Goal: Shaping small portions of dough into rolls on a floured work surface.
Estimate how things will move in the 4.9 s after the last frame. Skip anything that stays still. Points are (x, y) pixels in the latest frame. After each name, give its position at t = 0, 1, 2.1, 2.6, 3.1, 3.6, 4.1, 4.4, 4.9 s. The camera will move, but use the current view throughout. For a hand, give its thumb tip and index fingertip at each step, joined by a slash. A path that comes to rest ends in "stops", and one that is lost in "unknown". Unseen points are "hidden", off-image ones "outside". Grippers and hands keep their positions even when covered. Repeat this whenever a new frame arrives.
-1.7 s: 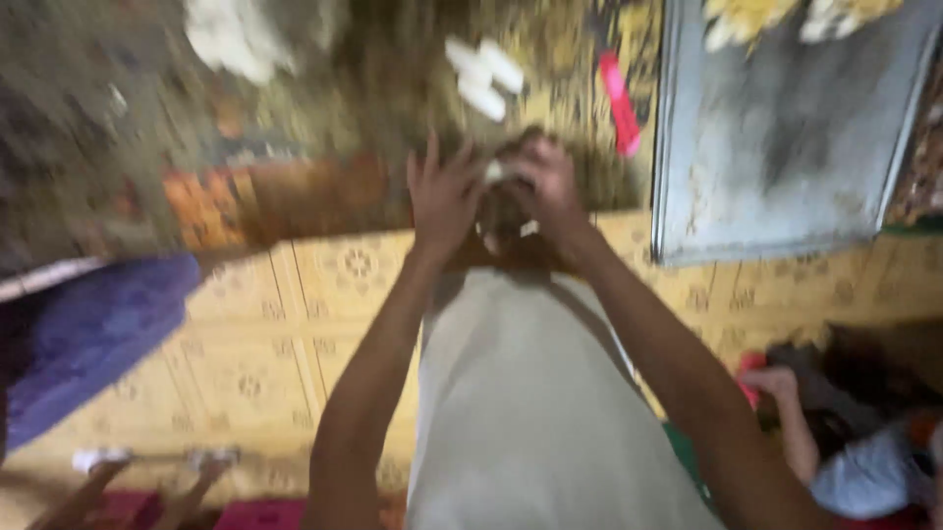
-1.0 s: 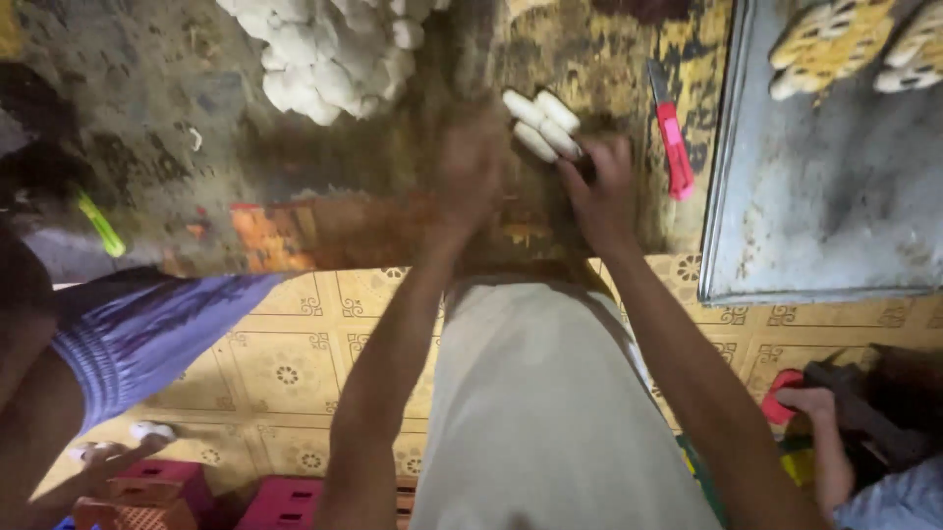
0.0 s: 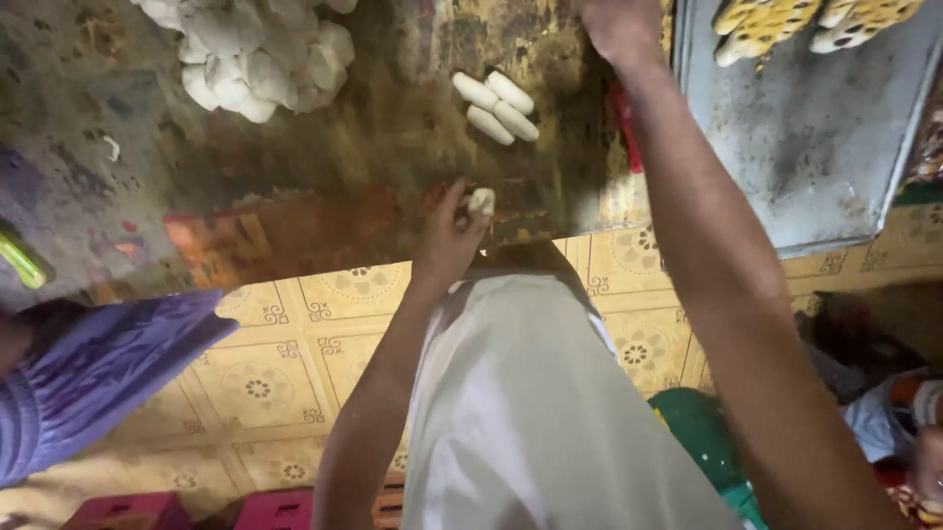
small white dough piece: (480, 203) (494, 185) (504, 183) (496, 191) (505, 157) stops
small white dough piece: hidden hidden hidden hidden hidden (402, 147) (413, 178) (420, 187) (487, 254)
small white dough piece: hidden hidden hidden hidden hidden (376, 125) (392, 152) stops
left hand: (488, 220)/(472, 194) (499, 208)/(492, 190) (499, 207)/(494, 181) (496, 214)/(493, 196) (446, 197)/(431, 175) (394, 160)/(395, 153) (418, 192)/(410, 178) (429, 193)/(416, 186) (501, 257)/(479, 239)
right hand: outside (502, 194)/(504, 184) (515, 204)/(507, 184) (509, 213)/(501, 199) (514, 179)/(526, 161) (604, 56)/(605, 73) outside (596, 11)/(616, 29) (436, 183)/(435, 167)

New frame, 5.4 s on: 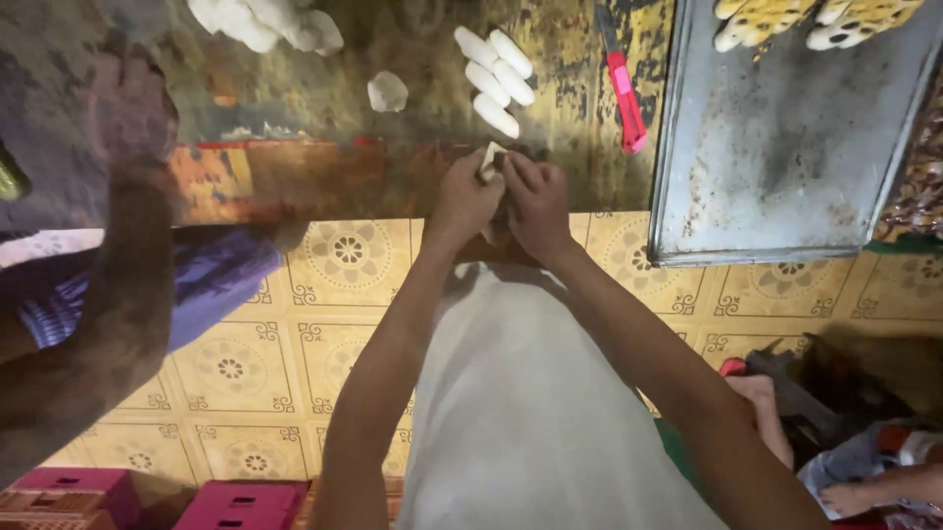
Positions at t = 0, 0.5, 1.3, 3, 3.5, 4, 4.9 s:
red utility knife: (623, 90) (623, 90) (623, 90) (538, 81) (318, 190) (545, 212) (533, 161)
left hand: (505, 172)/(491, 151) (481, 175)/(482, 143) (496, 178)/(493, 155) (418, 151)/(411, 125) (223, 214)/(158, 196) (508, 104)/(511, 60) (511, 97)/(513, 58)
right hand: (514, 190)/(502, 160) (497, 169)/(500, 164) (505, 172)/(509, 165) (550, 86)/(528, 82) (320, 202)/(312, 208) (519, 153)/(520, 119) (527, 121)/(525, 82)

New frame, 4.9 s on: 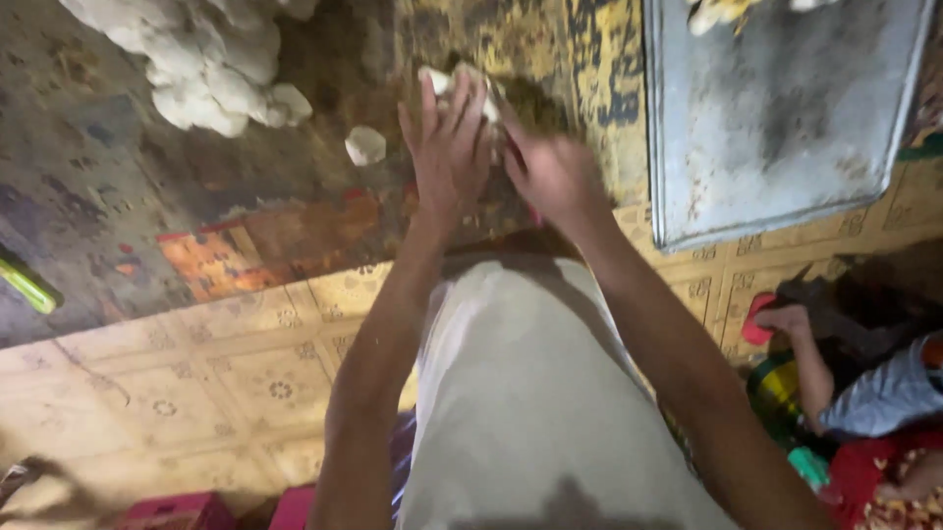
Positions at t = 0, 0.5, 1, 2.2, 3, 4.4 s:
cluster of dough rolls: (464, 106) (464, 106) (464, 106) (464, 106) (464, 106) (471, 29)
red utility knife: (523, 177) (546, 239) (526, 213) (496, 201) hidden (589, 119)
left hand: (488, 121)/(482, 81) (487, 126)/(483, 91) (487, 131)/(483, 95) (455, 132)/(447, 96) (453, 134)/(442, 101) outside
right hand: (509, 145)/(499, 109) (524, 201)/(513, 179) (508, 184)/(496, 148) (480, 171)/(464, 130) (481, 194)/(466, 155) (465, 78)/outside

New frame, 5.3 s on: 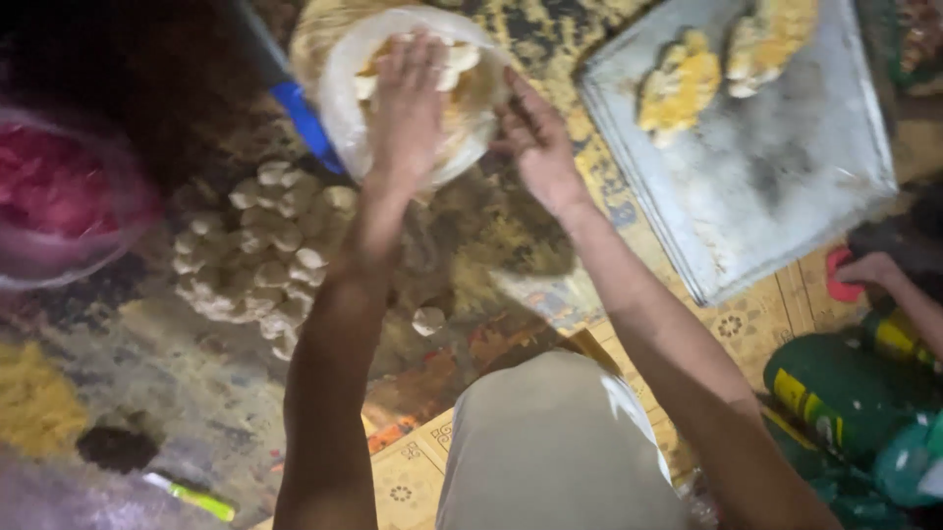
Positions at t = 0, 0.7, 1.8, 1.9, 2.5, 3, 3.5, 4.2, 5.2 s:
cluster of dough rolls: (420, 68) (559, 184) (729, 165) stops
small white dough piece: (429, 319) (429, 319) (429, 319) (441, 326) (472, 322) (518, 302) (525, 305) (515, 308) (525, 336)
left hand: (440, 94)/(440, 42) (568, 178)/(555, 153) (444, 325)/(422, 320) (454, 332)/(437, 327) (473, 340)/(469, 328) (518, 304)/(514, 292) (517, 310)/(512, 302) (521, 326)/(507, 316) (526, 348)/(496, 328)
right hand: (505, 121)/(507, 74) (622, 224)/(626, 184) (557, 294)/(558, 272) (526, 285)/(524, 265) (497, 178)/(501, 178) (534, 307)/(523, 296) (532, 298)/(525, 288) (533, 302)/(522, 291) (541, 331)/(533, 328)

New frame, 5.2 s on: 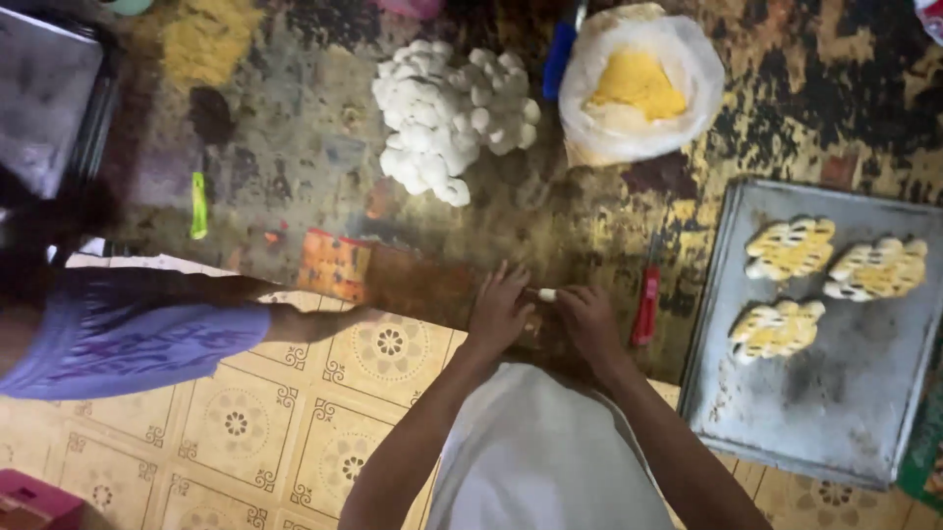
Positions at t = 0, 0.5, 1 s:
small white dough piece: (547, 294) (556, 236) (558, 147)
left hand: (534, 309)/(531, 274) (508, 235)/(508, 216) (412, 100)/(415, 107)
right hand: (559, 304)/(557, 296) (577, 237)/(588, 229) (761, 115)/(743, 99)

